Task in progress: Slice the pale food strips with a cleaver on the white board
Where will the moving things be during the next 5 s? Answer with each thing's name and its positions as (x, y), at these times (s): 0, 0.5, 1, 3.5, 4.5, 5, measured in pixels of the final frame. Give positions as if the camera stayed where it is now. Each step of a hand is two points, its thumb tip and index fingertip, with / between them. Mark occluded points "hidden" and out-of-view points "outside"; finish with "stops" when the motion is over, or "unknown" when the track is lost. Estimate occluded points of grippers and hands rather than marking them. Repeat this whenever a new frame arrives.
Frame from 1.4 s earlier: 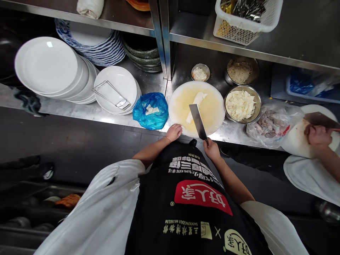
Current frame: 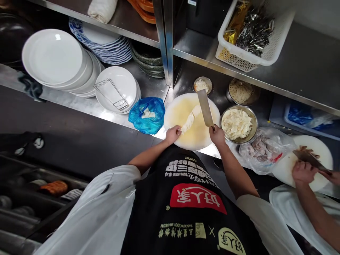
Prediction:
steel cleaver: (206, 109) (212, 138) (199, 132) (209, 133) (213, 131) (201, 129)
pale food strip: hidden hidden hidden (158, 104) (194, 125) (188, 129)
left hand: (180, 131)/(181, 129) (201, 113)/(205, 107) (186, 128)/(187, 125) (159, 93)/(161, 97) (186, 119)/(186, 111) (176, 132)/(174, 125)
right hand: (211, 127)/(211, 128) (216, 155)/(217, 161) (202, 147)/(204, 151) (209, 149)/(209, 149) (212, 148)/(211, 149) (208, 145)/(208, 147)

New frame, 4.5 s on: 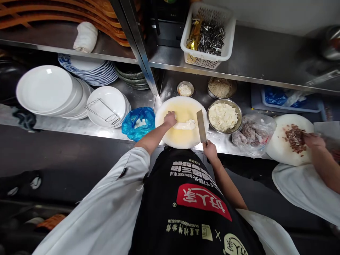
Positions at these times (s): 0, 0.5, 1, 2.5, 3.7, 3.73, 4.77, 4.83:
steel cleaver: (202, 127) (191, 127) (188, 124) (196, 127) (187, 130) (187, 130) (190, 126) (193, 125)
pale food strip: (184, 125) (179, 129) hidden (179, 119) (176, 129) (176, 129) stops
left hand: (176, 121)/(175, 114) (168, 134)/(165, 128) unknown
right hand: (204, 142)/(204, 144) (200, 141)/(200, 142) (197, 136)/(197, 137) (202, 140)/(202, 142) (196, 140)/(199, 143) (196, 140)/(200, 143) (201, 136)/(202, 140) (202, 136)/(203, 140)

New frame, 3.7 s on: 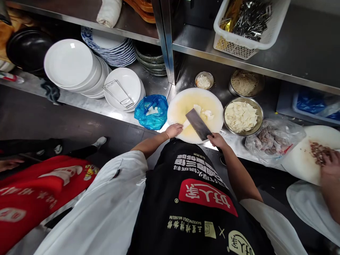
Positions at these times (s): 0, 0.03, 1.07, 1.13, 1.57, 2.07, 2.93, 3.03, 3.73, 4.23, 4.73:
steel cleaver: (199, 125) (199, 125) (203, 121) (206, 121) (191, 127) (209, 116) (212, 114) (212, 114) (209, 122) (210, 126) (208, 123)
pale food strip: (188, 122) (188, 122) (189, 122) (190, 121) (195, 117) (191, 120) (192, 119) (192, 119) (199, 106) (201, 101) (192, 111)
left hand: (182, 131)/(182, 131) (182, 131)/(183, 131) (178, 133)/(179, 132) (178, 133)/(179, 132) (176, 134)/(175, 135) (176, 133)/(176, 135) (174, 133)/(174, 134) (174, 132)/(174, 134) (193, 96)/(197, 96) (197, 108)/(200, 111) (182, 128)/(186, 127)
right hand: (207, 137)/(210, 140) (207, 136)/(210, 140) (213, 134)/(213, 137) (214, 134)/(215, 137) (201, 137)/(202, 141) (216, 128)/(217, 131) unknown

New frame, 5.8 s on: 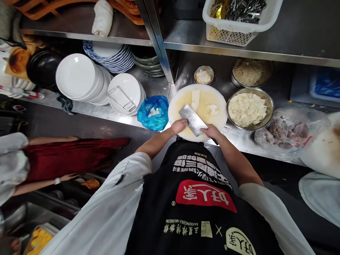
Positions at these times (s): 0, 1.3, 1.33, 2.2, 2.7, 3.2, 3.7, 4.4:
steel cleaver: (193, 120) (211, 131) (211, 130) (207, 125) (203, 108) (202, 109) (201, 117) (197, 128)
pale food strip: (195, 103) (194, 103) (194, 103) (192, 106) (191, 109) stops
left hand: (186, 125)/(187, 126) (191, 125)/(192, 125) (192, 122)/(193, 122) (186, 125)/(190, 124) (183, 132)/(189, 129) stops
right hand: (201, 130)/(203, 131) (217, 143)/(219, 146) (217, 143)/(218, 146) (212, 142)/(211, 138) (209, 122)/(209, 122) (209, 127)/(208, 127) (208, 134)/(207, 135) (205, 144)/(205, 145)

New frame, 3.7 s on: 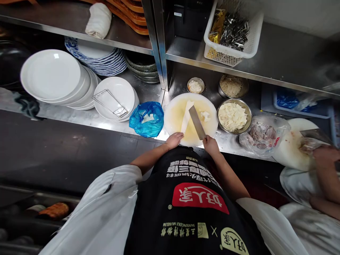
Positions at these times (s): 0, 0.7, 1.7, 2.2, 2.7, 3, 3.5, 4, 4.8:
steel cleaver: (197, 123) (193, 134) (195, 134) (193, 122) (195, 118) (196, 114) (202, 124) (198, 125) (239, 121)
pale food strip: (186, 118) (187, 116) (187, 116) (186, 116) (186, 116) (186, 116) (188, 108) (189, 119) (240, 115)
left hand: (179, 140)/(184, 137) (179, 141)/(185, 136) (179, 141)/(184, 137) (181, 140)/(185, 134) (182, 137)/(186, 132) (183, 135)/(185, 131) (187, 113)/(188, 111) (190, 121)/(190, 119) (215, 108)/(215, 103)
right hand: (204, 139)/(203, 140) (202, 149)/(202, 150) (202, 151)/(202, 151) (202, 139)/(202, 140) (204, 130)/(204, 131) (205, 124)/(205, 126) (211, 136)/(210, 139) (200, 139)/(203, 144) (234, 127)/(236, 130)

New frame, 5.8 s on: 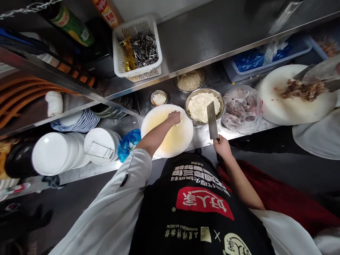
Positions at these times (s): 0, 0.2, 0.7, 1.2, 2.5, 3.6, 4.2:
steel cleaver: (212, 121) (204, 127) (184, 133) stops
small pale food trimmings: (178, 121) (178, 120) (171, 134) (171, 132) (172, 131) (173, 131) (170, 133)
left hand: (180, 119)/(181, 114) (177, 124)/(178, 119) (168, 136)/(169, 134) (171, 142)/(172, 137) (170, 142)/(172, 137) (167, 133)/(167, 129) (165, 137)/(164, 136)
right hand: (215, 139)/(213, 139) (209, 144)/(208, 145) (195, 147)/(196, 148) (193, 141)/(196, 142) (192, 137)/(197, 138) (193, 138)/(197, 139) (192, 141)/(196, 143)

